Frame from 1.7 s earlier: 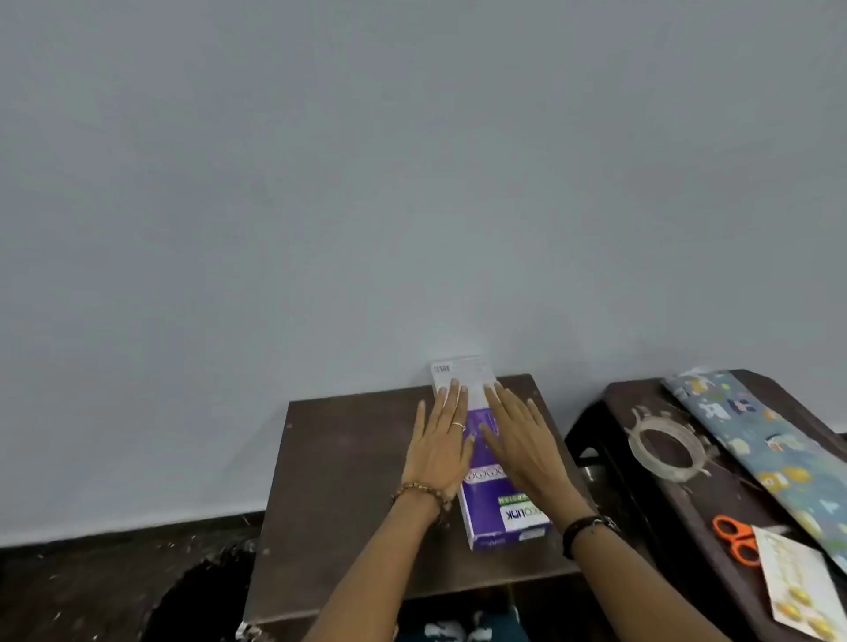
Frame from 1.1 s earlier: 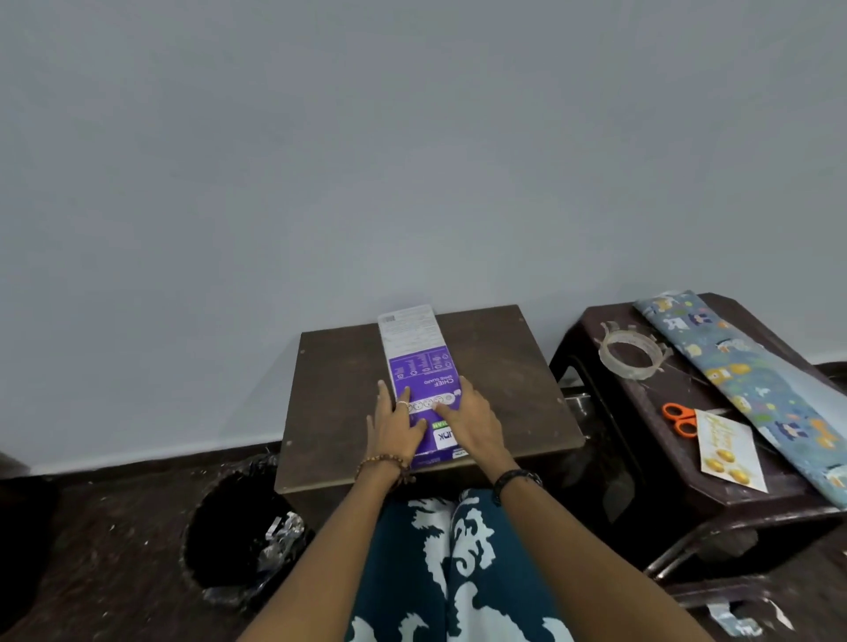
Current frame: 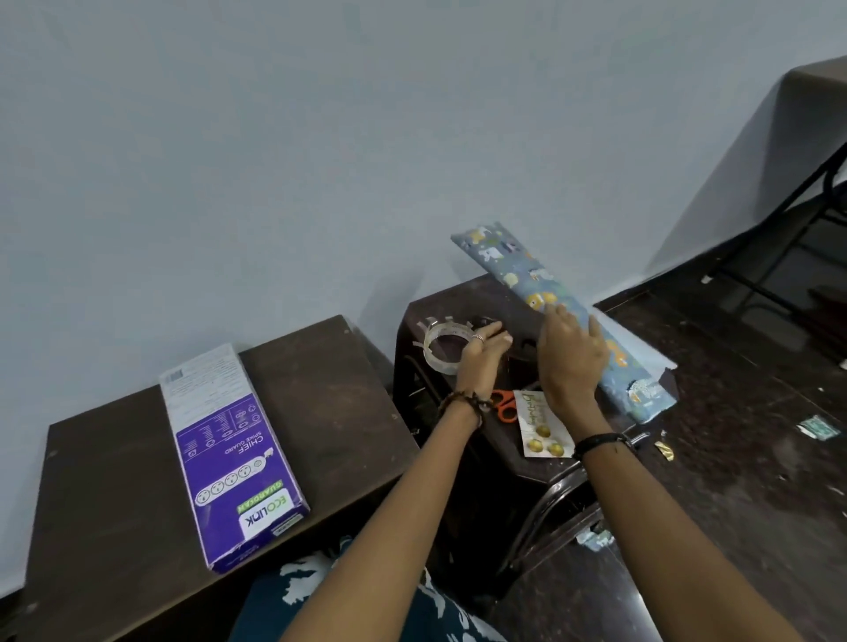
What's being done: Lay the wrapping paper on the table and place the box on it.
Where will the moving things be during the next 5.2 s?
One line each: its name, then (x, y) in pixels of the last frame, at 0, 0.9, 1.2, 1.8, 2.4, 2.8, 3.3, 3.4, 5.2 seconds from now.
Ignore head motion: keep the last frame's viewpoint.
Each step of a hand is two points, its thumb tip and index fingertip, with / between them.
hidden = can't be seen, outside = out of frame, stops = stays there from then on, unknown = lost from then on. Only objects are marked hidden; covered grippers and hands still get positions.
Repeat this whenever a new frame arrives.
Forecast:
purple and white box: (228, 453) (228, 453) (228, 453) (255, 413) (286, 368) (280, 377) (293, 428) (290, 444) (299, 481)
blue animal-print wrapping paper: (562, 312) (253, 409) (262, 432) (264, 429) (175, 478) (259, 526) (240, 502) (234, 497) (296, 560)
left hand: (508, 338)/(504, 325) (194, 392)/(141, 382) (150, 471)/(136, 432) (191, 467)/(155, 434) (47, 506)/(67, 468) (178, 471)/(206, 447) (245, 503)/(226, 484) (247, 510)/(215, 465) (146, 578)/(141, 611)
right hand: (556, 334)/(554, 318) (260, 401)/(223, 367) (266, 403)/(268, 352) unknown

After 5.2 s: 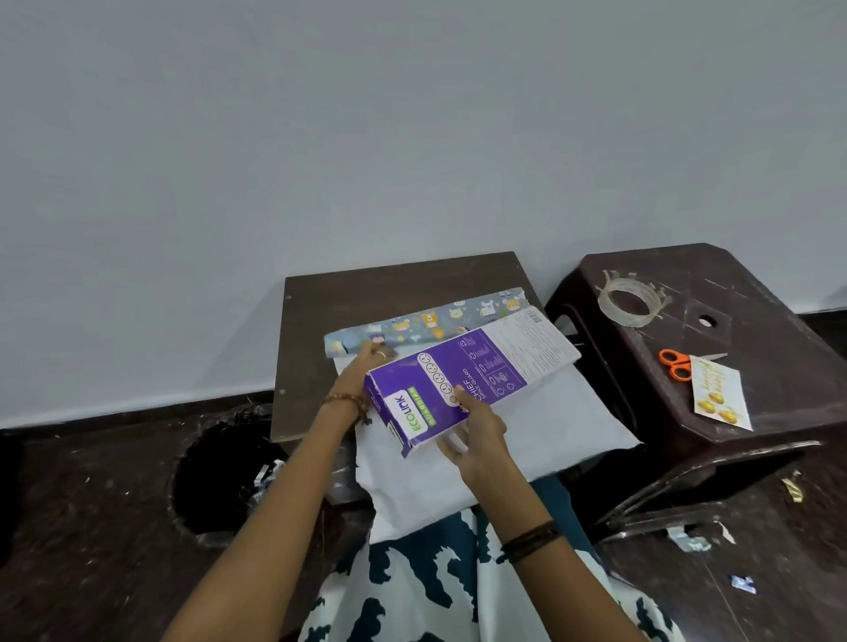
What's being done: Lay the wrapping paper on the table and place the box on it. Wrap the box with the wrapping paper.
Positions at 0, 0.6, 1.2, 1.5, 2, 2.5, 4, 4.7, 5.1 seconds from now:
purple and white box: (472, 372) (475, 359) (467, 337) (463, 312) (455, 319) (455, 360) (439, 346) (439, 370) (434, 377)
blue animal-print wrapping paper: (476, 424) (461, 410) (464, 389) (462, 373) (463, 366) (463, 418) (444, 436) stops
left hand: (374, 394)/(376, 412) (386, 343)/(395, 331) (397, 307)/(395, 258) (427, 294)/(420, 270) (444, 355)/(440, 309) (434, 400)/(430, 350) (404, 307)/(408, 289) (395, 370)/(404, 356) (342, 381)/(309, 380)
right hand: (448, 389)/(464, 404) (448, 379)/(463, 397) (435, 353)/(457, 368) (436, 345)/(441, 346) (475, 431)/(454, 411) (453, 520)/(466, 519) (442, 332)/(461, 292) (468, 367)/(469, 362) (456, 382)/(467, 352)

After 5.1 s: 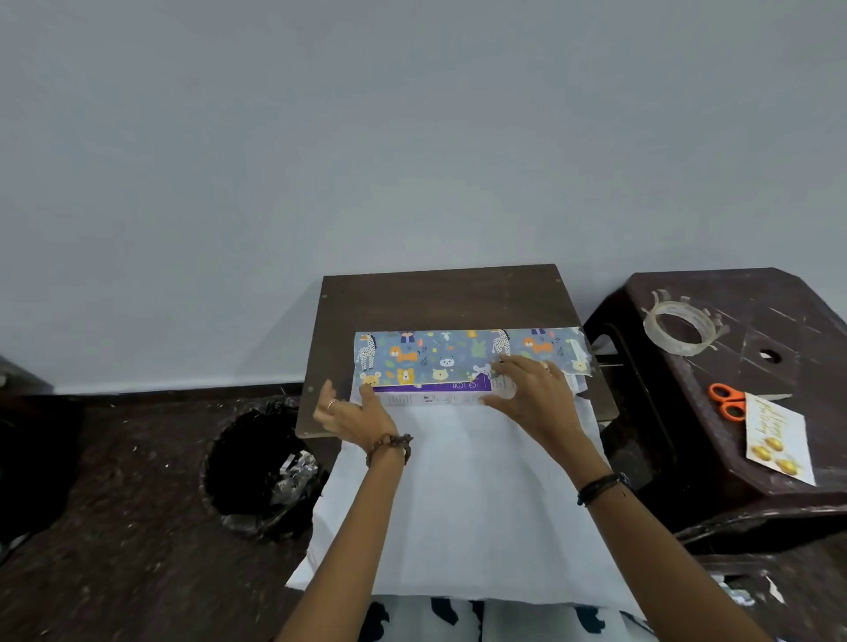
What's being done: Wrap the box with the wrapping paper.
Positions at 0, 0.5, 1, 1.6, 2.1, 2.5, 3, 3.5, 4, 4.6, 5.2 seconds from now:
purple and white box: (461, 389) (458, 389) (459, 387) (460, 405) (457, 412) (457, 412) hidden hidden hidden hidden hidden
blue animal-print wrapping paper: (470, 457) (469, 454) (469, 453) (464, 455) (465, 454) (463, 455) (465, 461) (470, 465) (469, 459) (462, 415) (447, 410)
left hand: (368, 385)/(335, 381) (373, 390)/(362, 387) (372, 389)/(364, 385) (383, 399)/(362, 399) (378, 421)/(328, 404) (380, 429)/(326, 402) (436, 424)/(443, 370) (443, 433)/(451, 413) (428, 444)/(446, 406) (424, 398)/(439, 365) (422, 377)/(431, 355)
right hand: (482, 397)/(497, 367) (486, 390)/(495, 363) (485, 403)/(495, 378) (499, 411)/(495, 408) (498, 420)/(494, 412) (496, 422)/(491, 402) (494, 413)/(496, 417) (495, 422)/(499, 420) (497, 425)/(497, 395) (483, 373)/(482, 350) (514, 372)/(527, 334)

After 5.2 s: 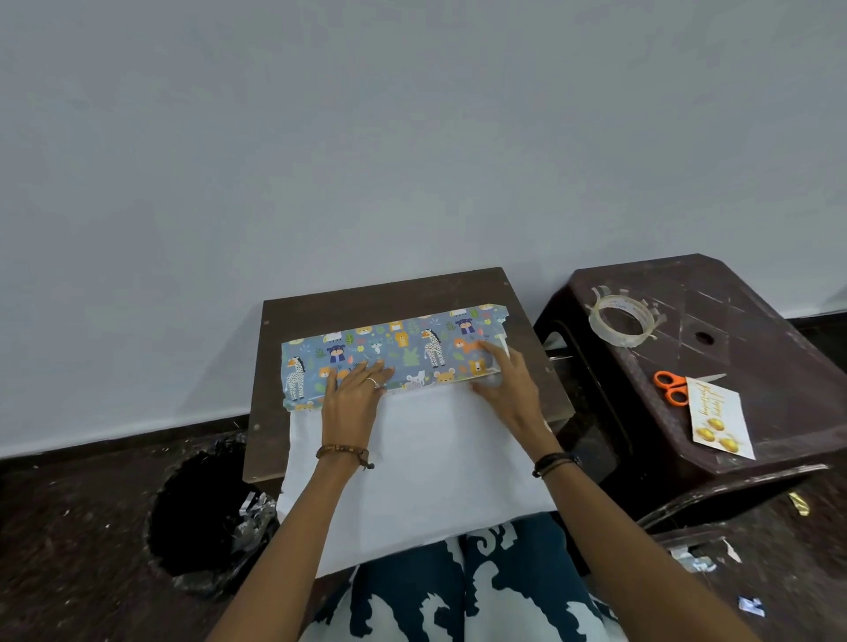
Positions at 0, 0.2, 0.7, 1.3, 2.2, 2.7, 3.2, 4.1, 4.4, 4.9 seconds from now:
blue animal-print wrapping paper: (408, 430) (395, 436) (397, 435) (394, 437) (387, 440) (389, 439) (394, 439) (349, 441) stops
clear tape roll: (622, 320) (622, 320) (626, 316) (512, 316) (510, 324) stops
orange-handled scissors: (682, 385) (682, 385) (682, 385) (682, 385) (672, 384) (533, 389) stops
left hand: (378, 399)/(386, 374) (360, 393)/(368, 375) (367, 397)/(369, 382) (367, 387)/(363, 382) (353, 405)/(356, 381) (352, 403)/(357, 382) (367, 407)/(359, 384) (323, 401)/(325, 382) (296, 434)/(268, 436) (283, 414)/(214, 429)
right hand: (471, 383)/(481, 343) (469, 391)/(466, 350) (598, 337)/(615, 334) (503, 327)/(510, 338) (647, 407)/(633, 381) (532, 428)/(515, 408) (530, 404)/(511, 379) (385, 404)/(369, 360) (380, 375)/(366, 367) (371, 367)/(360, 365)

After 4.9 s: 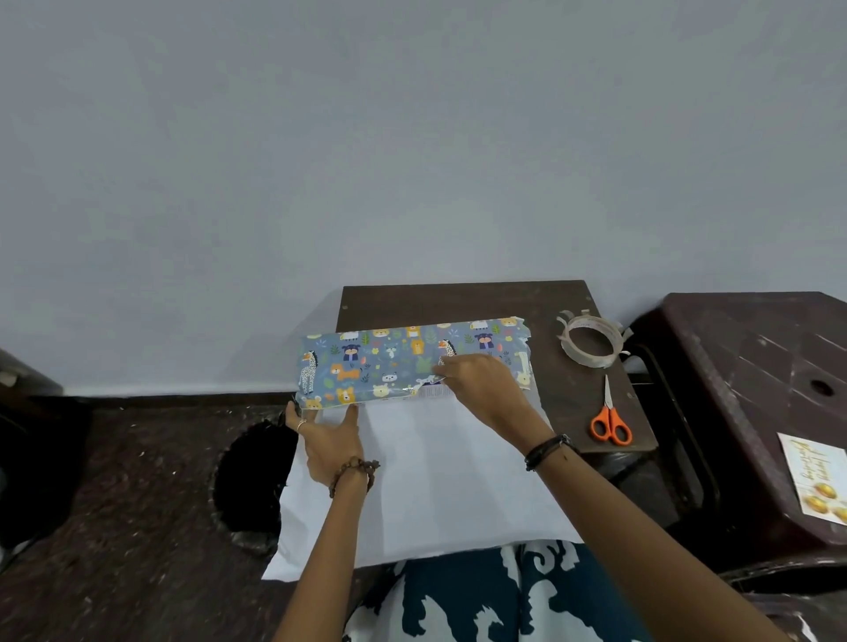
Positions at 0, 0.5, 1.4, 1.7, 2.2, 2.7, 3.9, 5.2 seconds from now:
left hand: (357, 398)/(293, 402) (353, 396)/(294, 403) (403, 400)/(406, 378) (404, 400)/(408, 377) (403, 400)/(404, 377) (403, 401)/(404, 376) (413, 399)/(410, 377) (413, 392)/(409, 376)
right hand: (448, 365)/(435, 362) (439, 386)/(442, 393) (451, 388)/(444, 376) (560, 348)/(562, 336) (563, 350)/(577, 338) (572, 365)/(568, 357) (423, 390)/(427, 376) (420, 393)/(451, 370)

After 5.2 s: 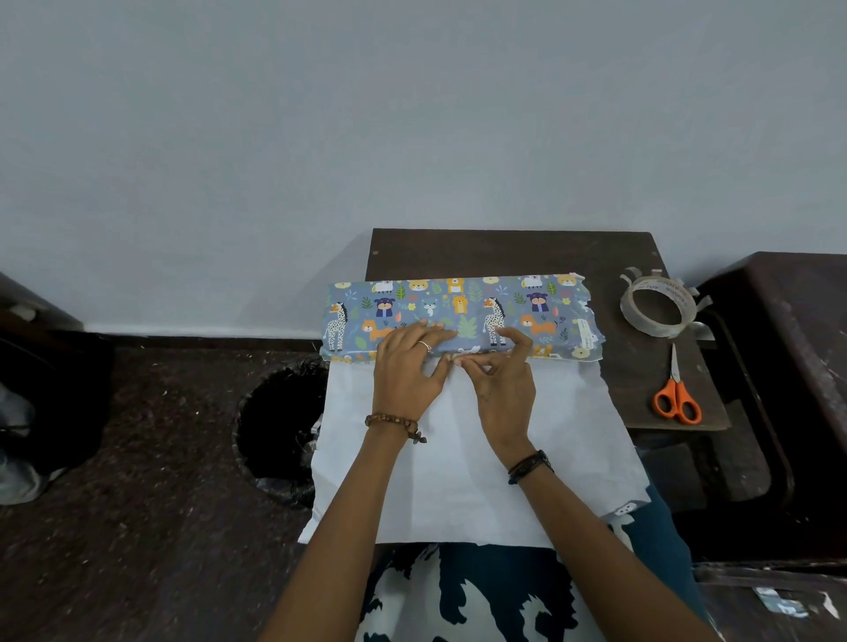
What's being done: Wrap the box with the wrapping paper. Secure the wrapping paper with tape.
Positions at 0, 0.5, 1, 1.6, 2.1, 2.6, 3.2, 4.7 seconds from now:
blue animal-print wrapping paper: (463, 404) (465, 403) (464, 402) (465, 401) (469, 395) (478, 320) (475, 353) (466, 372)
left hand: (455, 353)/(449, 335) (463, 350)/(448, 341) (460, 349)/(446, 337) (453, 365)/(443, 341) (455, 366)/(455, 329) (476, 271)/(484, 264) (484, 359)/(446, 319) (433, 334)/(446, 328)
right hand: (461, 354)/(497, 330) (465, 354)/(499, 328) (464, 350)/(501, 324) (483, 406)/(499, 337) (521, 493)/(518, 480) (506, 258)/(522, 258) (529, 315)/(544, 321) (466, 434)/(450, 396)

